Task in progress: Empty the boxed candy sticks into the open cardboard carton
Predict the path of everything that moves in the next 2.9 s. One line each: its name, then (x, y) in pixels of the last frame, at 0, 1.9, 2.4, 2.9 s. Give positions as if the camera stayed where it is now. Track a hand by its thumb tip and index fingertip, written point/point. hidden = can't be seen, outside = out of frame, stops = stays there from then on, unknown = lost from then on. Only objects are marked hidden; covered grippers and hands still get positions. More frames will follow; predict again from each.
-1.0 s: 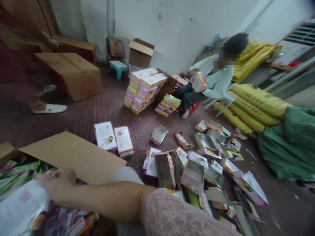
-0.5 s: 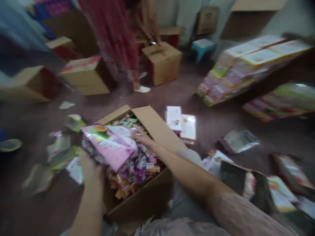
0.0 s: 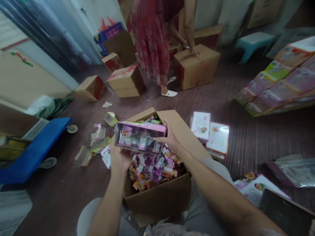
pink-purple candy box: (200, 125) (200, 125) (200, 125) (223, 112)

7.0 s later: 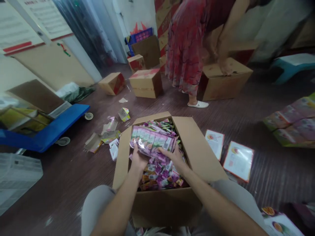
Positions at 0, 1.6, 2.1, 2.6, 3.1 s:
pink-purple candy box: (153, 140) (152, 148) (154, 144) (157, 141) (148, 146)
left hand: (134, 143)/(141, 141) (127, 139)/(132, 138) (124, 145)/(130, 139) (136, 145)/(134, 137) (122, 147)/(125, 143)
right hand: (165, 147)/(169, 136) (175, 136)/(169, 124) (181, 133)/(168, 125) (188, 131)/(174, 123) (179, 139)/(173, 131)

